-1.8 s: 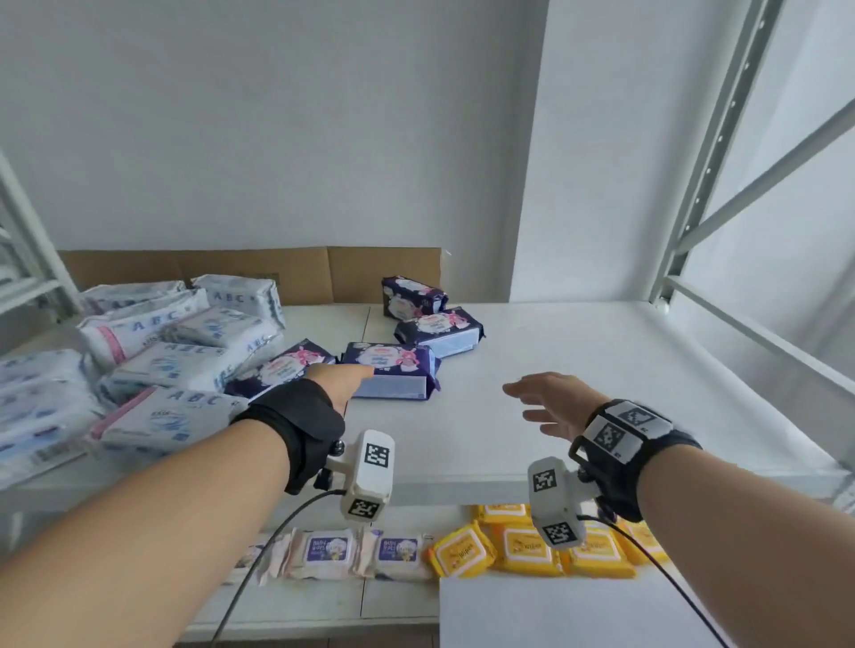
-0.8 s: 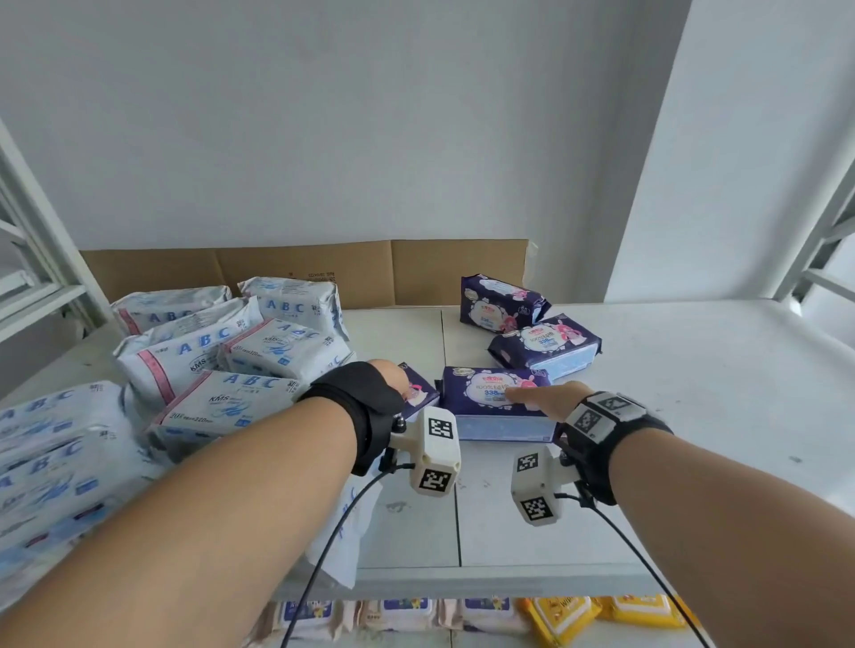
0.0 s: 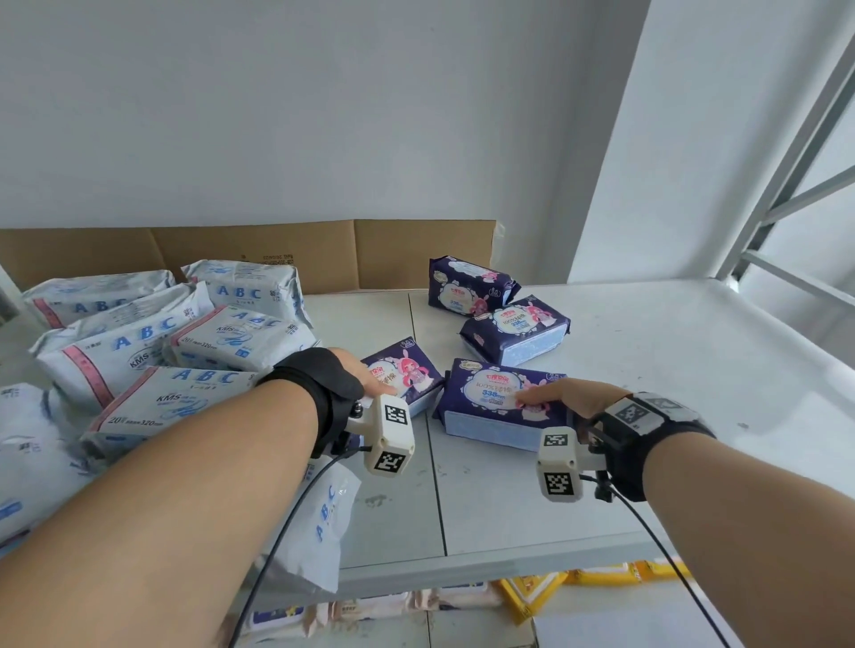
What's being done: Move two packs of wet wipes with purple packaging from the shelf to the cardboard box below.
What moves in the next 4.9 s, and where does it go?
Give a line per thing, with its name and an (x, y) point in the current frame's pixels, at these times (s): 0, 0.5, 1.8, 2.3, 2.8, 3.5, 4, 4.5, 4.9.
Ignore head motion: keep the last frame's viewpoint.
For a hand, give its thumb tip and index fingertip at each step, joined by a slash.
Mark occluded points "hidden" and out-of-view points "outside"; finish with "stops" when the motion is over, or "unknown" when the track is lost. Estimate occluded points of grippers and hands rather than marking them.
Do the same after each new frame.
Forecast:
purple wet wipes pack: (398, 375) (420, 381) hidden (847, 598) outside outside stops
purple wet wipes pack: (504, 404) (523, 418) outside outside outside outside stops
purple wet wipes pack: (470, 286) (470, 286) (470, 286) (470, 286) (470, 286) (470, 286) (470, 286) (470, 286) (490, 289)
left hand: (399, 391)/(360, 390) (407, 403)/(376, 402) unknown
right hand: (515, 404)/(530, 415) (538, 428)/(549, 432) outside outside outside outside/(840, 442) (577, 341)/(586, 359) (529, 312)/(551, 326) (528, 332)/(546, 337)

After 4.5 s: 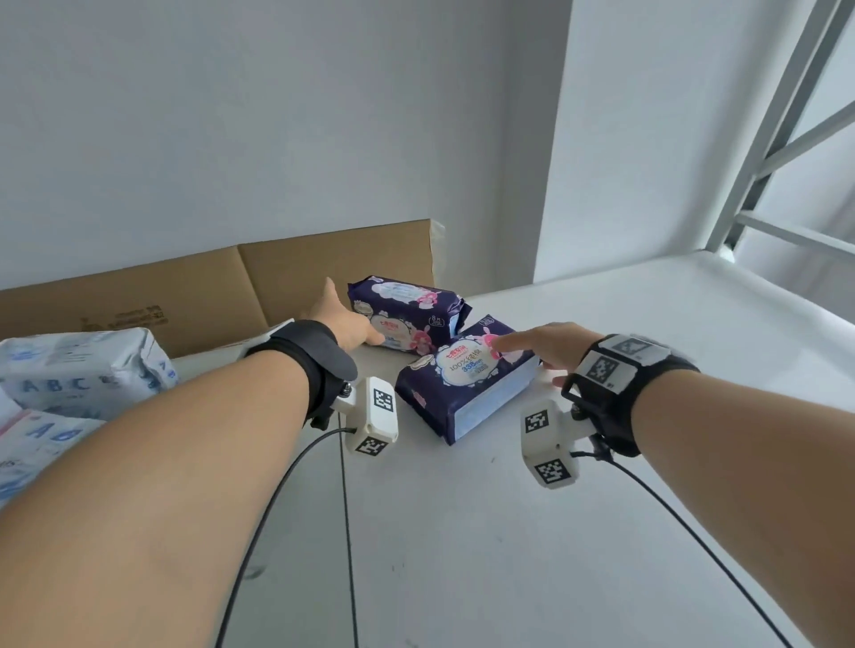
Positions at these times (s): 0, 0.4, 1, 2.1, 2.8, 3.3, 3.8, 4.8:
purple wet wipes pack: (407, 314) (431, 314) (434, 335) outside outside outside outside hidden
purple wet wipes pack: (468, 377) (467, 382) (503, 410) outside outside outside outside hidden
left hand: (380, 339)/(323, 279) (404, 340)/(396, 275) (428, 353)/(391, 319) outside outside outside outside outside
right hand: (484, 345)/(518, 352) (488, 371)/(514, 371) (533, 435)/(524, 420) outside outside outside outside outside

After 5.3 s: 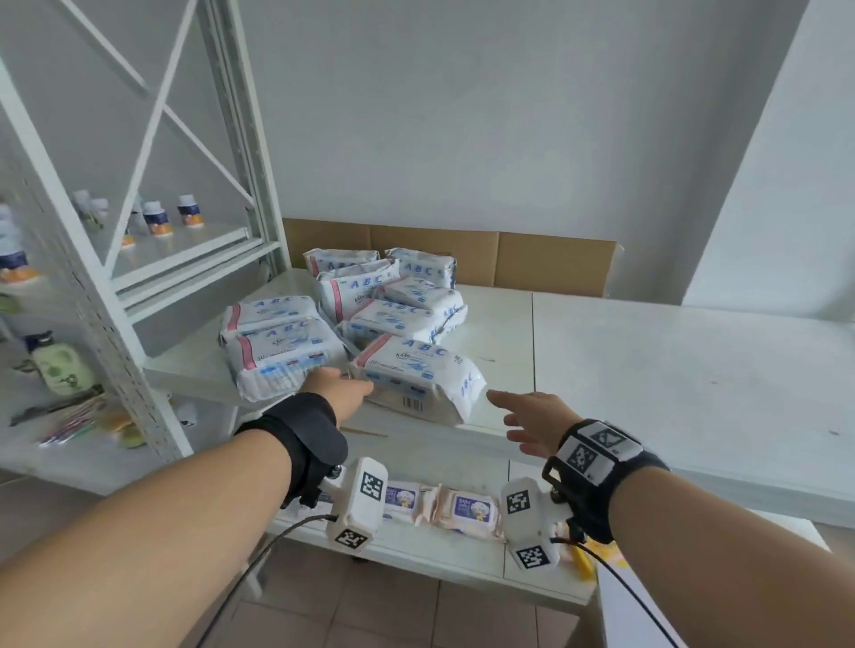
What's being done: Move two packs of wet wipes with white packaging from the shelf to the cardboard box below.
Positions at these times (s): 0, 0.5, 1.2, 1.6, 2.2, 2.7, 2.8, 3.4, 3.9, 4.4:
white ABC wet wipes pack: (286, 358) (286, 358) (283, 345) (303, 354) (345, 373) (610, 539) (666, 577) (699, 586) (674, 597) (670, 607)
white ABC wet wipes pack: (418, 378) (418, 378) (422, 383) (425, 386) (490, 412) outside outside outside outside (794, 647)
left hand: (370, 384)/(338, 378) (282, 344)/(265, 343) (295, 366)/(279, 369) (303, 376)/(289, 373) (337, 373)/(322, 368) (581, 523)/(526, 463) (637, 563)/(563, 488) (682, 594)/(637, 551) (644, 601)/(601, 551) (629, 623)/(587, 571)
right hand: (485, 398)/(500, 419) (426, 367)/(443, 392) (419, 396)/(436, 398) (407, 403)/(423, 405) (475, 434)/(502, 427) outside outside outside outside outside

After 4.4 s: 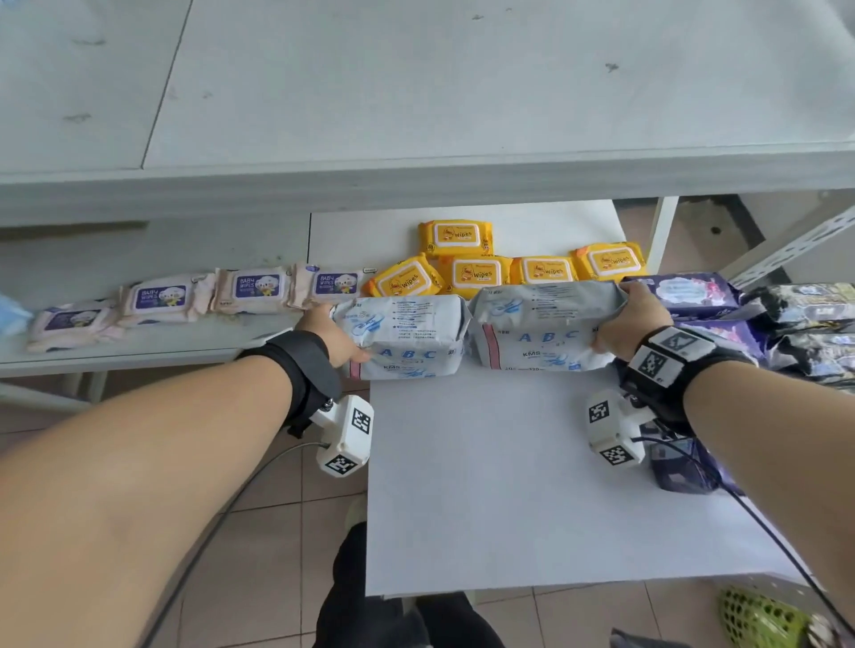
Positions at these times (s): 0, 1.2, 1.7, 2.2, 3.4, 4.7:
white ABC wet wipes pack: (545, 326) hidden hidden hidden hidden (545, 370)
white ABC wet wipes pack: outside outside outside outside outside (369, 333)
white ABC wet wipes pack: outside outside outside outside outside (693, 460)
left hand: (372, 359)/(342, 320) (245, 163)/(221, 133) outside outside outside (325, 363)/(311, 340)
right hand: (600, 340)/(617, 293) (381, 177)/(402, 148) outside outside outside (674, 428)/(726, 395)

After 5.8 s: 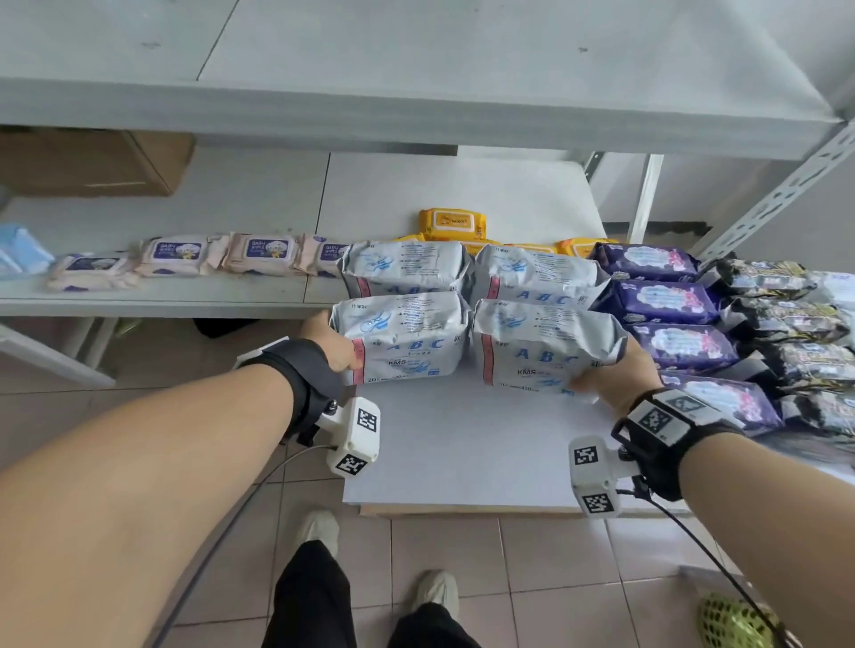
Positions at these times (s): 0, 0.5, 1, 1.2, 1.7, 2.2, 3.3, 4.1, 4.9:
white ABC wet wipes pack: outside outside outside outside outside outside outside outside (270, 88)
white ABC wet wipes pack: outside outside outside outside outside outside outside outside (399, 109)
left hand: (363, 365)/(345, 326) (365, 344)/(343, 326) (352, 284)/(335, 283) (290, 185)/(278, 198) outside outside outside outside (217, 46)/(238, 89)
right hand: (568, 383)/(587, 344) (604, 363)/(613, 327) (542, 261)/(556, 246) (455, 166)/(476, 164) outside outside outside outside (425, 170)/(483, 151)

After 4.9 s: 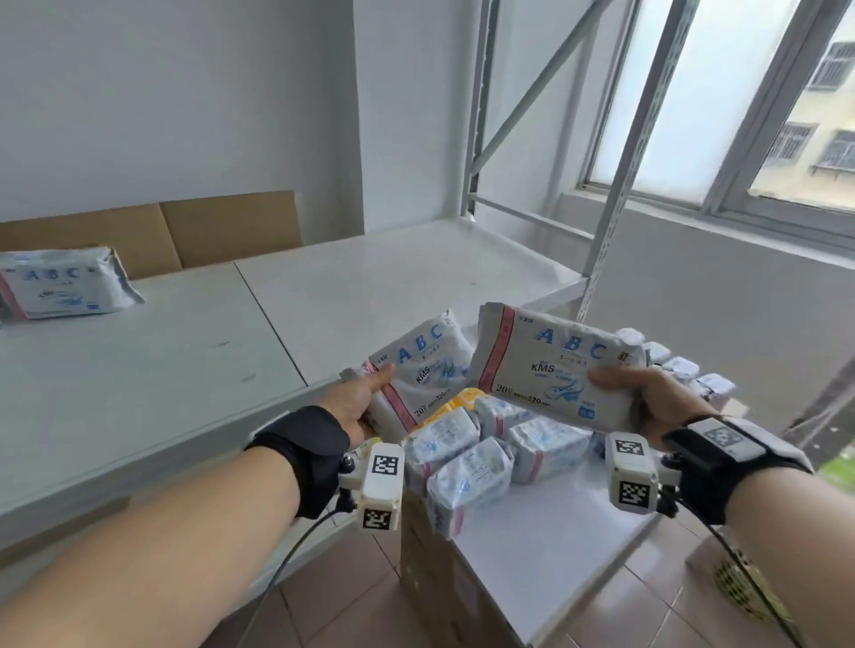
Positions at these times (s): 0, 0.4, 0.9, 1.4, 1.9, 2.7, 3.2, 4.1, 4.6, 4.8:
white ABC wet wipes pack: (418, 374) (467, 362) (511, 399) (546, 493) (527, 535) (511, 506) (510, 505) hidden hidden hidden
white ABC wet wipes pack: (554, 366) (574, 366) (611, 386) (635, 439) (596, 472) (579, 466) (585, 465) hidden hidden hidden
left hand: (400, 367)/(404, 381) (454, 362)/(453, 371) (503, 411)/(494, 405) (542, 516)/(505, 506) (519, 574)/(481, 553) (499, 545)/(457, 526) (484, 532)/(433, 517) outside outside outside
right hand: (586, 382)/(572, 366) (598, 376)/(585, 366) (638, 391)/(615, 379) (658, 442)/(636, 428) (626, 484)/(600, 450) (607, 470)/(586, 430) (591, 444)/(574, 411) (196, 322)/(235, 315) (73, 302)/(133, 274) (65, 296)/(132, 255)

